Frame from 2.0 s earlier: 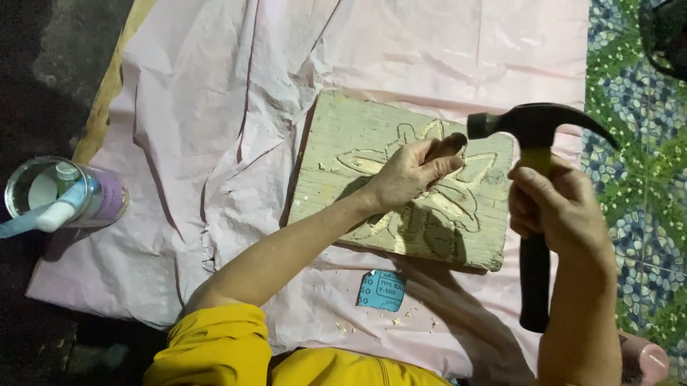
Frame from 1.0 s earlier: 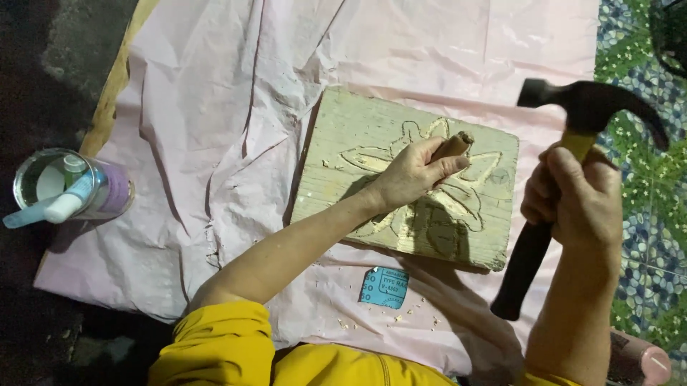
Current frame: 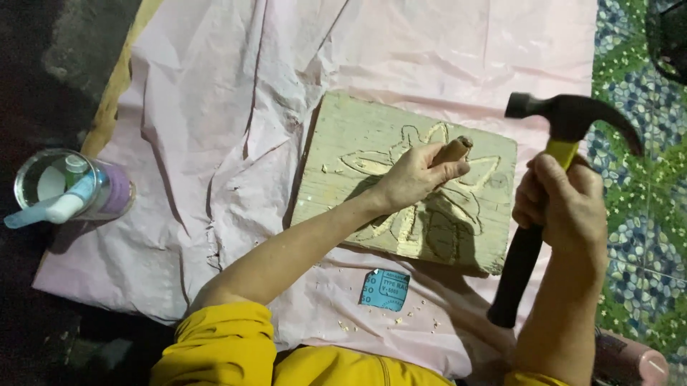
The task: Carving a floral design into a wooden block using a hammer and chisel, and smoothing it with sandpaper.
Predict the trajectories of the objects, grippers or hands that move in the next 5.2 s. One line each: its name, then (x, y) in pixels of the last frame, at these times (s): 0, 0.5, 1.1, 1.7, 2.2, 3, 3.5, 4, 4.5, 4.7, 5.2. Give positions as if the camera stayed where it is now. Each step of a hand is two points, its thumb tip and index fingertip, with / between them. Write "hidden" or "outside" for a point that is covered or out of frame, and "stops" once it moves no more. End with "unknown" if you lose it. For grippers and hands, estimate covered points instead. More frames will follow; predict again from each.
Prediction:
claw hammer with black and yellow handle: (556, 169) (532, 177) (543, 187) (534, 190) (529, 189) (521, 205) (557, 191) (548, 191) (529, 205) (535, 200) (525, 203)
wooden-handled chisel: (438, 162) (442, 165) (433, 153) (431, 159) (432, 158) (430, 174) (430, 188) (424, 189) stops
left hand: (465, 166)/(452, 176) (466, 175)/(466, 174) (462, 151)/(470, 140) (458, 163)/(453, 166) (459, 160)/(453, 164) (456, 175)/(447, 181) (464, 190)/(453, 193) (458, 191)/(452, 192) (456, 188)/(449, 194) (459, 181)/(447, 187) (455, 185)/(443, 191)
right hand: (541, 160)/(540, 172) (519, 166)/(521, 168) (529, 182)/(528, 189) (525, 182)/(518, 187) (517, 181)/(513, 185) (508, 201)/(511, 215) (538, 185)/(545, 195) (534, 184)/(536, 194) (516, 201)/(518, 205) (525, 190)/(522, 203) (513, 202)/(512, 205)

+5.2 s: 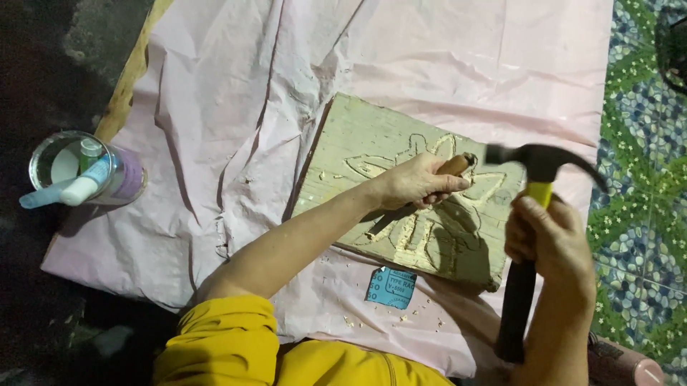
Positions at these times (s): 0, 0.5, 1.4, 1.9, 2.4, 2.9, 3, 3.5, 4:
claw hammer with black and yellow handle: (536, 207) (521, 211) (539, 210) (536, 210) (542, 205) (548, 204) (559, 199) (547, 211) (535, 218)
wooden-handled chisel: (433, 183) (427, 184) (441, 171) (439, 173) (436, 180) (435, 186) (434, 192) (434, 197) (423, 195)
left hand: (466, 186)/(453, 191) (461, 186)/(449, 190) (474, 173)/(469, 178) (469, 180)/(456, 180) (468, 184)/(457, 187) (467, 198)/(456, 196) (470, 201)/(457, 201) (464, 213)/(449, 211) (455, 206)/(446, 206)
right hand: (523, 205)/(522, 208) (509, 206)/(504, 208) (531, 203)/(524, 211) (527, 203)/(520, 209) (527, 203)/(525, 209) (534, 200)/(533, 206) (541, 194)/(546, 198) (534, 204)/(533, 212) (524, 215)/(521, 219)

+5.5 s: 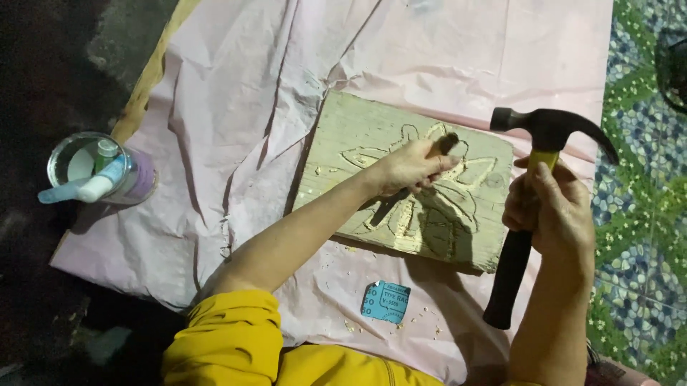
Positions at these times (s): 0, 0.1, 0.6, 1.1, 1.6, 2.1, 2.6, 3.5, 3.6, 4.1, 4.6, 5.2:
claw hammer with black and yellow handle: (539, 176) (522, 180) (526, 191) (523, 186) (510, 194) (521, 189) (537, 173) (535, 175) (510, 186) (510, 188) (511, 184) (527, 188)
wooden-handled chisel: (422, 168) (425, 173) (425, 162) (429, 171) (419, 170) (422, 170) (426, 174) (420, 181) (421, 180) (417, 182) (415, 187) (402, 168)
left hand: (456, 159)/(445, 167) (455, 164)/(449, 172) (457, 149)/(452, 162) (460, 170)/(447, 173) (453, 161)/(442, 170) (455, 161)/(446, 167) (456, 170)/(447, 173) (456, 179)/(445, 182) (455, 181)/(441, 185) (451, 183)/(439, 188) (448, 188)/(435, 189) (436, 181)/(420, 180)
right hand: (540, 164)/(523, 163) (518, 170)/(508, 169) (523, 181)/(511, 182) (519, 177)/(506, 178) (505, 184)/(497, 187) (517, 179)/(506, 180) (531, 161)/(521, 164) (521, 167)/(518, 173) (501, 177)/(496, 186) (500, 180)/(502, 189) (503, 176)/(506, 189) (522, 176)/(515, 184)

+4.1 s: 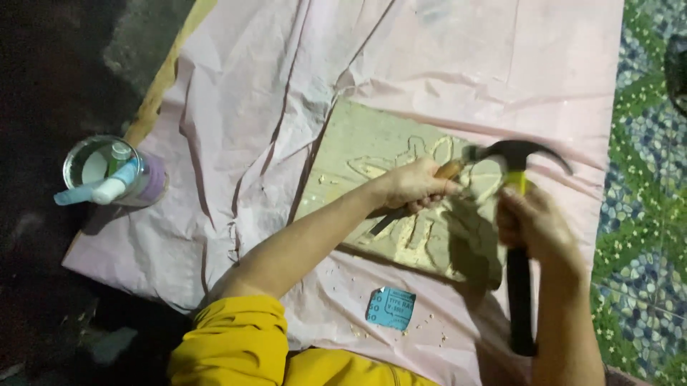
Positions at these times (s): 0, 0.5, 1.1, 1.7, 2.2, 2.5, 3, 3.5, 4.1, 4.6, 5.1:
claw hammer with black and yellow handle: (517, 198) (518, 195) (535, 199) (523, 198) (521, 200) (514, 201) (514, 201) (515, 201) (525, 201) (529, 200) (538, 198)
wooden-handled chisel: (424, 190) (421, 196) (410, 176) (345, 221) (293, 196) (334, 229) (335, 229) (343, 219) (414, 175) (429, 167) (424, 167)
left hand: (458, 192)/(445, 197) (454, 197)/(442, 198) (443, 190)/(428, 188) (373, 245)/(369, 230) (310, 197)/(323, 177) (354, 235)/(366, 223) (349, 228)/(360, 229) (383, 212)/(363, 213) (440, 180)/(434, 163) (450, 168)/(452, 166) (443, 167)/(439, 158)
right hand: (507, 190)/(509, 199) (510, 187)/(513, 199) (529, 187)/(522, 194) (513, 187)/(514, 194) (512, 188)/(514, 196) (505, 190)/(508, 196) (503, 189)/(503, 195) (503, 189)/(499, 195) (518, 192)/(517, 197) (519, 191)/(518, 196) (527, 192)/(523, 195)

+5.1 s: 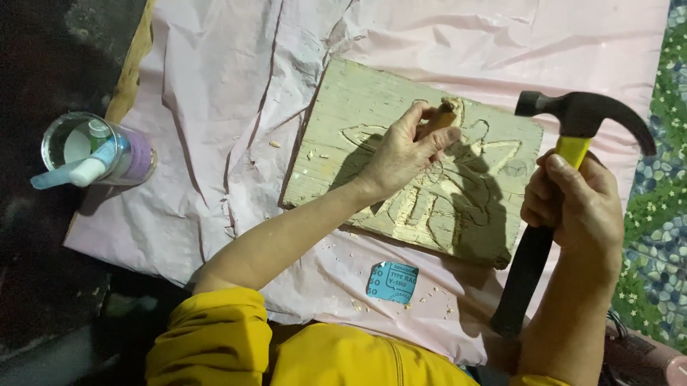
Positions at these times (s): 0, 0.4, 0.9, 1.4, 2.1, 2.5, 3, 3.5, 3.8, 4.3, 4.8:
claw hammer with black and yellow handle: (566, 167) (573, 162) (577, 161) (529, 182) (543, 188) (551, 187) (539, 189) (536, 198) (539, 201) (518, 207) (553, 199)
wooden-handled chisel: (430, 133) (436, 138) (438, 148) (430, 148) (436, 157) (437, 165) (437, 169) (432, 178) (430, 178) (428, 188) (432, 178)
left hand: (452, 132)/(450, 121) (460, 143)/(457, 146) (463, 155)/(461, 156) (456, 153)/(452, 154) (465, 161)/(457, 166) (470, 170)/(462, 175) (468, 178)/(463, 179) (465, 187)/(455, 188) (464, 190)/(453, 191) (463, 201)/(453, 200) (467, 187)/(463, 186)
right hand: (552, 160)/(548, 163) (559, 156)/(554, 157) (564, 151)/(559, 155) (515, 173)/(508, 176) (532, 179)/(527, 185) (538, 180)/(536, 181) (526, 182)/(521, 190) (524, 193)/(520, 195) (526, 199)/(523, 201) (506, 203)/(506, 212) (543, 191)/(537, 199)

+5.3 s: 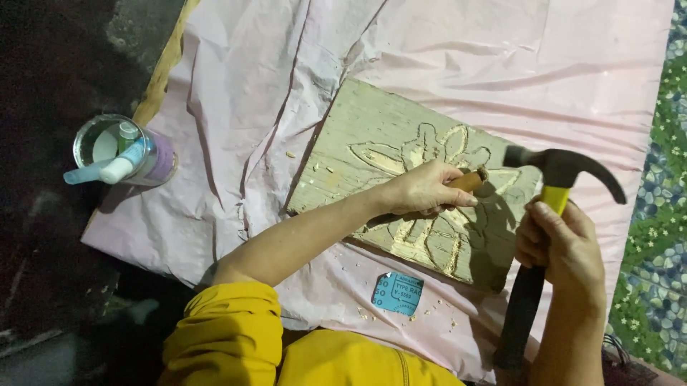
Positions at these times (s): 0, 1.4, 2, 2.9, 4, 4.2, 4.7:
claw hammer with black and yellow handle: (551, 213) (539, 218) (576, 222) (555, 224) (605, 171) (575, 183) (567, 186)
wooden-handled chisel: (437, 193) (431, 199) (422, 166) (301, 182) (365, 180) (361, 196) (436, 157)
wooden block with carved flower: (414, 184) (414, 184) (414, 184) (410, 187) (433, 158) stops
left hand: (472, 204)/(464, 202) (463, 214)/(449, 212) (457, 182)/(445, 179) (325, 189)/(318, 170) (389, 187)/(402, 183) (388, 204)/(384, 201) (463, 168)/(468, 159)
right hand: (537, 207)/(534, 212) (531, 214)/(529, 217) (568, 214)/(560, 212) (538, 214)/(531, 206) (604, 162)/(583, 164) (575, 169)/(555, 168) (565, 173)/(549, 172)

